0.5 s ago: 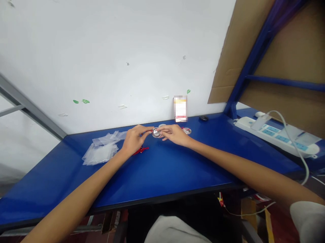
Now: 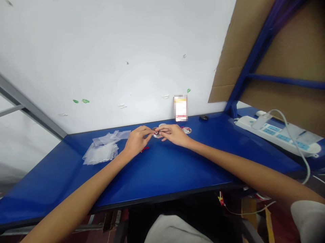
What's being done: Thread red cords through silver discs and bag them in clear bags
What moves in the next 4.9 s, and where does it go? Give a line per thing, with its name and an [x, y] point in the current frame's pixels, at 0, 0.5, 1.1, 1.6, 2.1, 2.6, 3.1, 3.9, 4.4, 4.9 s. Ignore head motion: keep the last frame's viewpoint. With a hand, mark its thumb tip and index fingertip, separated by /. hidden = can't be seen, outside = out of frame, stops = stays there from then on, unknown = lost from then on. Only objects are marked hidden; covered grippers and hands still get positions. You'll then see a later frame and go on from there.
silver disc: [157, 133] [156, 134] [155, 134] [154, 134] [167, 135] [179, 132] [181, 133] hidden hidden hidden
red cord: [154, 132] [153, 133] [153, 135] [155, 134] [166, 131] [179, 126] [182, 129] hidden hidden hidden
silver disc: [162, 125] [162, 125] [162, 125] [162, 125] [162, 125] [162, 125] [162, 125] [162, 125] [159, 126] [157, 134]
red cord: hidden hidden hidden hidden hidden hidden hidden [133, 146] [137, 134] [153, 134]
left hand: [153, 134]/[156, 133] [153, 135]/[154, 134] [154, 137]/[154, 136] [155, 135]/[156, 136] [153, 130]/[153, 131] [145, 123]/[150, 130] [148, 126]/[151, 132] [132, 148]/[130, 147] [137, 137]/[137, 136] [153, 135]/[155, 135]
right hand: [158, 133]/[154, 131] [158, 138]/[152, 131] [158, 138]/[153, 130] [156, 137]/[155, 134] [165, 130]/[166, 131] [180, 122]/[179, 123] [180, 122]/[184, 122] [165, 124]/[164, 125] [164, 130]/[160, 127] [159, 138]/[154, 133]

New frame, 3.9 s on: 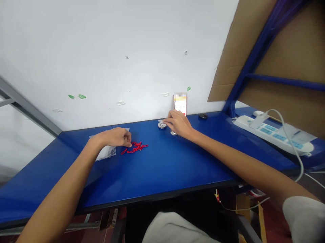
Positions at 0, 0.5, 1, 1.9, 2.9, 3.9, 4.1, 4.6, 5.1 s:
silver disc: [161, 123] [159, 123] [157, 132] [157, 131] [163, 134] [181, 131] [186, 133] hidden hidden
red cord: [132, 144] [136, 132] [152, 132] [153, 133] [161, 131] [181, 127] [184, 129] hidden hidden
left hand: [130, 145]/[129, 145] [136, 135]/[136, 134] [153, 133]/[154, 133] [154, 132]/[154, 133] [162, 137]/[161, 134] [140, 124]/[142, 126] [142, 127]/[144, 129] [143, 134]/[142, 138] [135, 143]/[140, 143]
right hand: [165, 122]/[163, 122] [164, 128]/[159, 125] [158, 135]/[153, 130] [158, 135]/[154, 129] [163, 132]/[162, 134] [182, 128]/[183, 128] [185, 129]/[187, 129] [165, 128]/[162, 127] [164, 123]/[161, 122]

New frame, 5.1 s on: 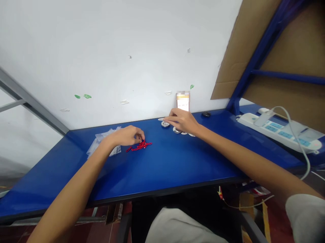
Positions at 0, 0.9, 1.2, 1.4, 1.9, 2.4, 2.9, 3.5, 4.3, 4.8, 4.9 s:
silver disc: [163, 119] [160, 128] [160, 129] [160, 129] [157, 130] [157, 131] [158, 130] [158, 132] [184, 129] [186, 133] hidden
red cord: [143, 141] [153, 130] [156, 129] [156, 129] [155, 129] [158, 131] [161, 129] [161, 129] [182, 125] hidden hidden
left hand: [139, 141]/[143, 141] [153, 130]/[154, 129] [157, 130]/[158, 130] [158, 130]/[158, 130] [155, 130]/[155, 131] [159, 131]/[156, 132] [156, 125]/[159, 128] [158, 131]/[154, 135] [152, 128]/[151, 131] [148, 127]/[147, 130] [146, 131]/[145, 134]
right hand: [167, 121]/[164, 121] [165, 130]/[160, 128] [161, 129]/[163, 126] [160, 130]/[163, 126] [161, 134]/[158, 128] [159, 131]/[158, 130] [162, 129]/[161, 131] [163, 127]/[163, 129] [181, 126]/[181, 128] [176, 120]/[175, 121] [171, 126]/[168, 123]

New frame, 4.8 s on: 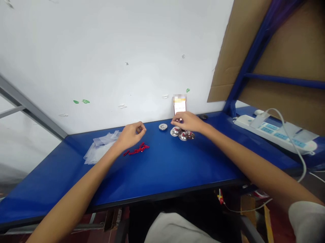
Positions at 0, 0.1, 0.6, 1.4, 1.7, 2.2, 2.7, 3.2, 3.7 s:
silver disc: [163, 126] [163, 126] [162, 125] [157, 131] [157, 131] [155, 132] [157, 131] [157, 134] [162, 133]
red cord: hidden hidden [142, 145] [149, 130] [152, 131] [151, 133] [154, 132] [158, 133] [164, 130]
left hand: [145, 131]/[145, 133] [144, 135]/[143, 137] [144, 144]/[142, 145] [151, 131]/[150, 130] [153, 133]/[154, 132] [153, 134]/[154, 133] [156, 133]/[156, 134] [157, 134]/[156, 134] [159, 136]/[160, 131]
right hand: [173, 124]/[173, 124] [168, 129]/[166, 126] [165, 125]/[163, 126] [160, 132]/[159, 130] [158, 134]/[159, 128] [156, 136]/[155, 131] [158, 135]/[155, 131] [160, 134]/[158, 134] [168, 129]/[165, 130]

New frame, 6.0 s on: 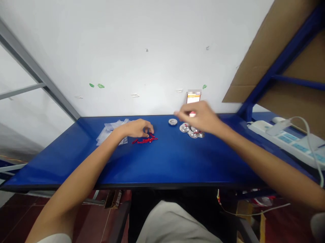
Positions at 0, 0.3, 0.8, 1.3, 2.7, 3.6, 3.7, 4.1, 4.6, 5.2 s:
silver disc: [173, 122] [173, 122] [173, 119] [168, 129] [165, 127] [168, 126] [169, 127] [176, 127] [192, 127] hidden
red cord: hidden [149, 135] [158, 123] [159, 120] [161, 126] [168, 124] [171, 123] [177, 124] [191, 122] hidden
left hand: [148, 136]/[153, 134] [148, 136]/[150, 137] [157, 126]/[157, 125] [160, 120]/[161, 121] [163, 128]/[163, 127] [168, 124]/[167, 126] [169, 124]/[168, 124] [169, 131]/[168, 125] [159, 122]/[158, 121] [159, 126]/[157, 128]
right hand: [175, 120]/[176, 120] [175, 125]/[172, 123] [177, 120]/[173, 119] [169, 128]/[170, 127] [168, 130]/[166, 125] [171, 125]/[169, 126] [173, 125]/[171, 127] [178, 122]/[177, 124] [195, 121]/[191, 123] [174, 126]/[172, 123]

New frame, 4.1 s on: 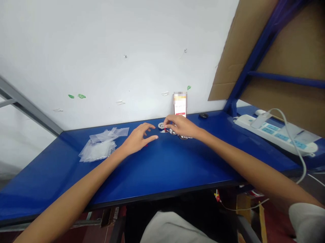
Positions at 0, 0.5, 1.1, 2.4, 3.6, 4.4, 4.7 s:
silver disc: [165, 131] [182, 129] hidden hidden hidden hidden hidden
red cord: [166, 128] [180, 124] hidden hidden hidden hidden hidden
silver disc: [161, 126] [161, 126] [161, 126] [157, 129] [155, 132] [159, 138] [172, 129]
red cord: hidden hidden hidden [151, 130] [156, 131] [159, 133] [170, 126]
left hand: [158, 136]/[156, 130] [147, 128]/[147, 127] [148, 132]/[147, 134] [153, 132]/[154, 131] [157, 132]/[154, 133] [159, 135]/[160, 133] [150, 129]/[152, 128]
right hand: [166, 126]/[165, 128] [183, 123]/[180, 125] [164, 130]/[162, 127] [158, 132]/[160, 129] [157, 134]/[154, 130] [160, 134]/[160, 135] [171, 123]/[170, 124]

